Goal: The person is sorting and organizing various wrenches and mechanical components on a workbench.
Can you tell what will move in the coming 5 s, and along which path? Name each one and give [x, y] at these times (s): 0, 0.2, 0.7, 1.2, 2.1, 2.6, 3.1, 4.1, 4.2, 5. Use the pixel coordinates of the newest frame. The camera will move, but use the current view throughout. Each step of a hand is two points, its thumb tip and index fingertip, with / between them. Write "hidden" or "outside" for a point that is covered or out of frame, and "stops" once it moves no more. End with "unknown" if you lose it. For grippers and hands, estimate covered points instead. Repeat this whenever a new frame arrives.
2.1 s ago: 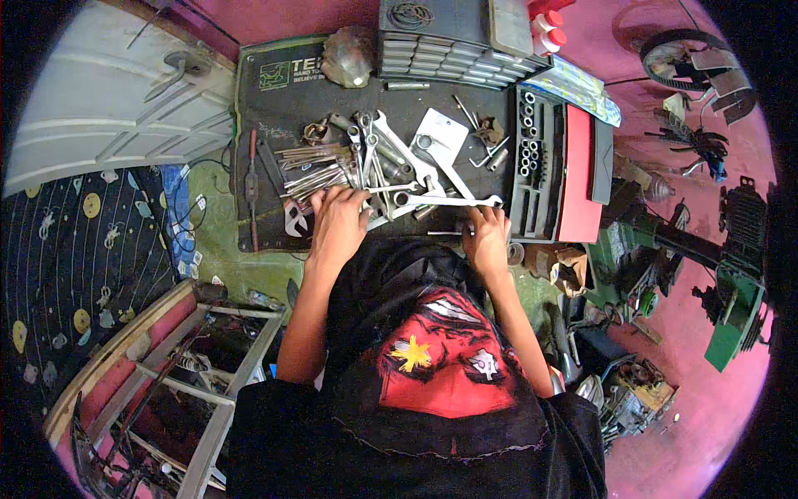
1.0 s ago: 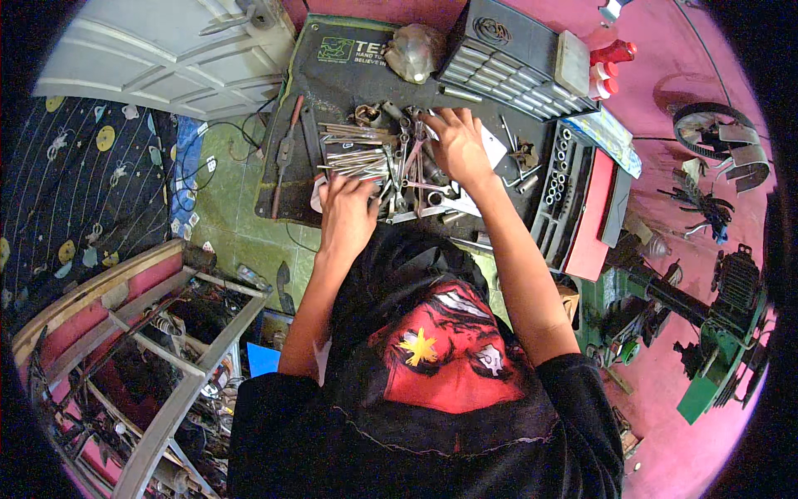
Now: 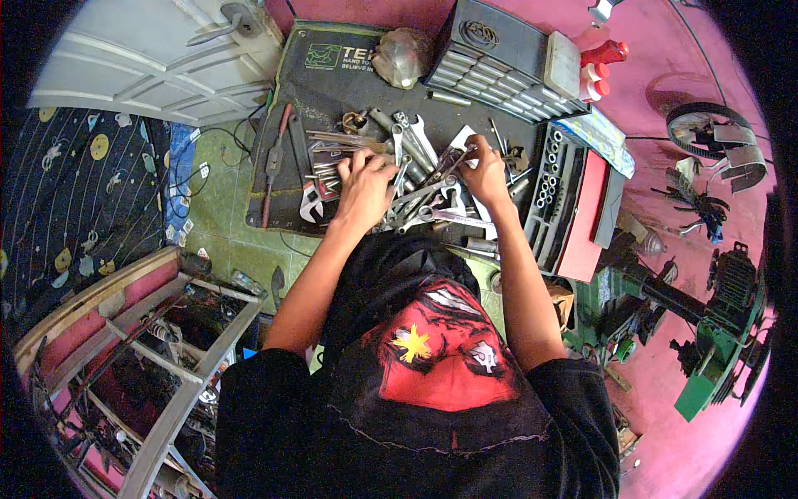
dark slim wrench: [445, 167] [438, 175] [420, 189] [419, 195] [416, 205] [437, 200] [441, 211] hidden hidden hidden
white plastic packet: [465, 142] [465, 142] [465, 142] [465, 142] [465, 142] [465, 142] [465, 142] [465, 142] [465, 142] [479, 152]
left hand: [392, 190]/[396, 169] [382, 189]/[391, 171] [363, 176]/[363, 158] [360, 208]/[358, 196] [367, 222]/[364, 213] [394, 221]/[397, 208] [400, 209]/[402, 203] [431, 205]/[439, 199] [454, 199]/[463, 194] [466, 169]/[468, 166]
right hand: [461, 163]/[467, 143] [465, 168]/[472, 147] [440, 174]/[432, 154] [400, 181]/[379, 163] [436, 201]/[436, 191] [464, 197]/[468, 188] [466, 212]/[465, 205] [484, 213]/[490, 203] [480, 213]/[487, 202] [478, 207]/[486, 202]

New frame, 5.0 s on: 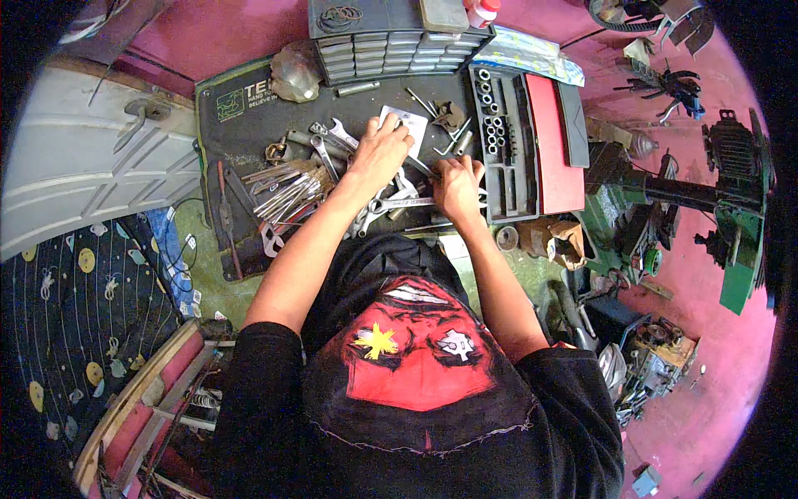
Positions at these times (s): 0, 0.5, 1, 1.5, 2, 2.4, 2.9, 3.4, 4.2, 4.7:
large silver combination wrench: [420, 165] [413, 148] [413, 149] [405, 162] [397, 176] [402, 179] [406, 180] [408, 179] [408, 180] [400, 180]
dirty brown rag: [448, 116] [448, 116] [448, 116] [448, 116] [448, 116] [448, 116] [448, 116] [449, 126] [388, 180] [418, 182]
left hand: [403, 148]/[405, 144] [384, 139]/[386, 132] [386, 142]/[386, 133] [375, 166]/[375, 148] [366, 184]/[359, 170] [361, 193]/[359, 182] stops
right hand: [435, 179]/[440, 171] [445, 169]/[441, 156] [446, 165]/[446, 158] [440, 168]/[439, 159] [429, 178]/[428, 168] [426, 186]/[427, 176] [448, 145]/[453, 128] [456, 134]/[454, 110] [391, 187]/[387, 172] [423, 184]/[418, 172]

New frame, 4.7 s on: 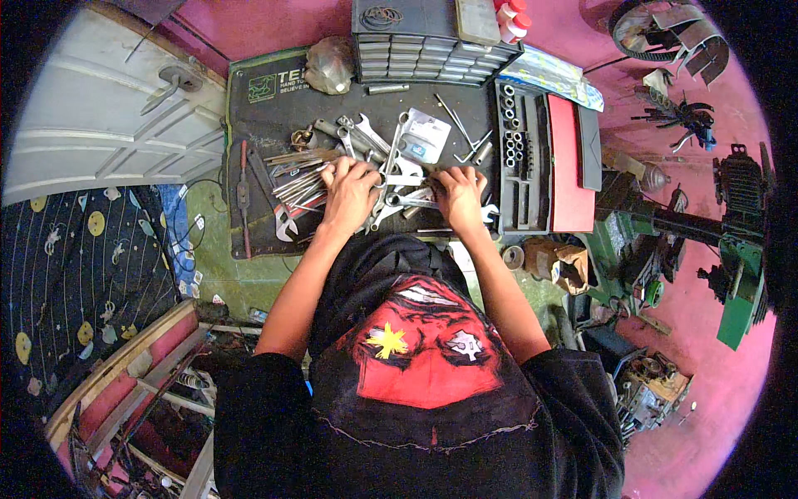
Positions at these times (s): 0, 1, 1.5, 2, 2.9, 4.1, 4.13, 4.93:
dirty brown rag: [435, 186] [421, 181] [452, 185] [403, 186] [432, 182] [450, 183] [458, 181] [421, 173]
right hand: [439, 189]/[436, 177] [427, 198]/[422, 182] [453, 201]/[450, 183] [407, 195]/[401, 182] [433, 195]/[428, 184] [451, 191]/[446, 181] [458, 190]/[453, 180] [423, 192]/[417, 181]

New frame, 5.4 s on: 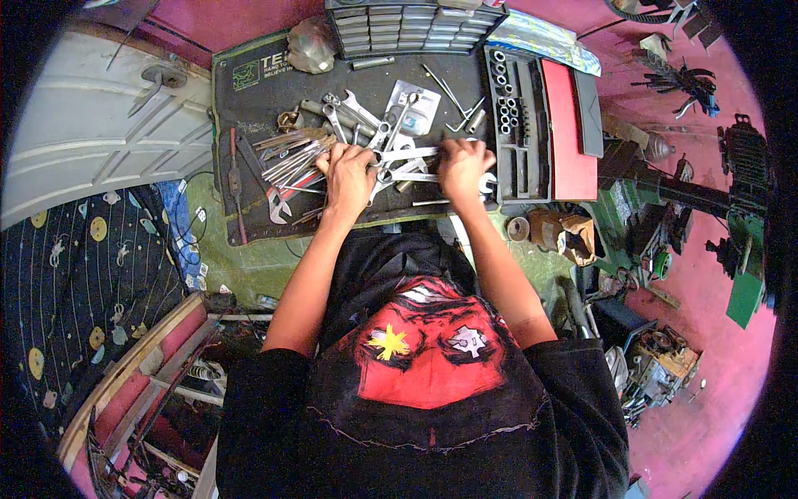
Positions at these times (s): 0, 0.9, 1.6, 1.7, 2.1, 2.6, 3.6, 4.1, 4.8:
dirty brown rag: [445, 152] [438, 153] [465, 147] [466, 150] [459, 153] [430, 157] [459, 144] [400, 154] [423, 149]
right hand: [448, 158]/[444, 147] [443, 159]/[438, 148] [468, 161]/[464, 147] [468, 164]/[467, 152] [461, 166]/[458, 153] [432, 159]/[428, 147] [460, 151]/[457, 142] [405, 175]/[398, 165] [426, 168]/[421, 160]

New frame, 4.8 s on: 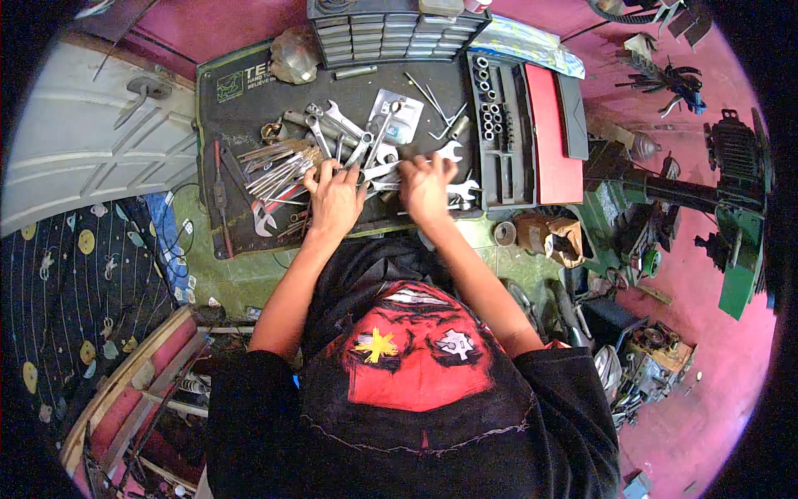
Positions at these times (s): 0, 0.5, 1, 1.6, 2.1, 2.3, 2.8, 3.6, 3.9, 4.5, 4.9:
large silver combination wrench: [408, 163] [410, 161] [410, 162] [408, 162] [408, 164] [411, 160] [409, 163] [409, 170] [411, 170] [426, 166] [450, 148]
dirty brown rag: [407, 158] [441, 152] [401, 156] [434, 153] [408, 156] [446, 148] [431, 138] [454, 142] stops
left hand: [365, 185]/[356, 168] [365, 184]/[355, 166] [365, 185]/[355, 168] [364, 185]/[355, 166] [365, 185]/[356, 167] [365, 184]/[356, 166] [365, 185]/[356, 165] [411, 185]/[392, 164] [417, 184]/[409, 160] [418, 174]/[417, 160] [445, 170]/[441, 159]
right hand: [410, 176]/[405, 169] [444, 167]/[439, 153] [405, 175]/[401, 169] [438, 159]/[436, 153] [411, 168]/[407, 161] [449, 159]/[445, 149] [426, 158]/[425, 137] [436, 176]/[426, 153] [445, 175]/[438, 158] [438, 172]/[439, 162] [462, 162]/[470, 148]

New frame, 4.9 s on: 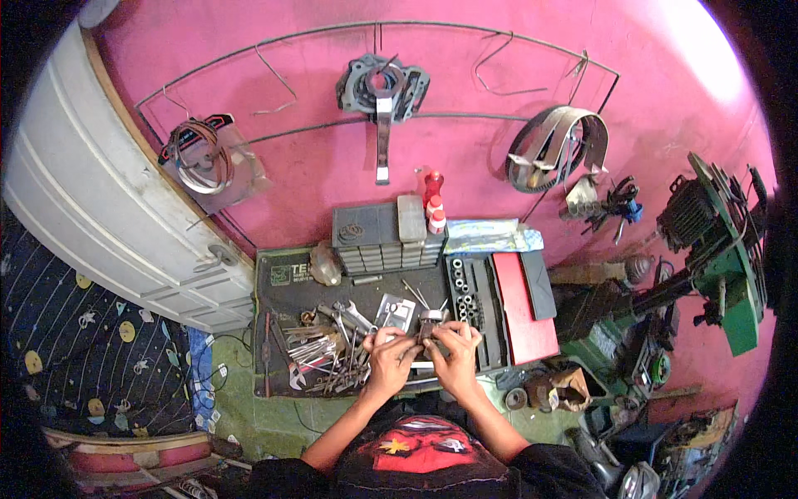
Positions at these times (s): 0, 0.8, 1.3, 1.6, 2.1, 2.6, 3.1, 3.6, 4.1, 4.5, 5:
large silver combination wrench: [424, 334] [430, 261] [421, 191] [416, 166] [402, 164] [391, 165] [383, 162] [382, 150] stops
left hand: [419, 349]/[417, 342] [433, 288]/[425, 285] [429, 212]/[422, 210] [426, 183]/[420, 183] [414, 178]/[408, 182] [398, 182]/[392, 184] [381, 186]/[375, 176] [371, 230]/[364, 221] [382, 357]/[375, 352] [374, 383]/[365, 369] [373, 379]/[372, 362]
right hand: [426, 343]/[431, 333] [435, 281]/[438, 264] [428, 199]/[429, 179] [423, 168]/[424, 148] [410, 165]/[411, 149] [401, 169]/[400, 155] [398, 182]/[395, 158] [415, 228]/[412, 212] [457, 319]/[456, 309] [462, 358]/[464, 347] [451, 377]/[448, 363]

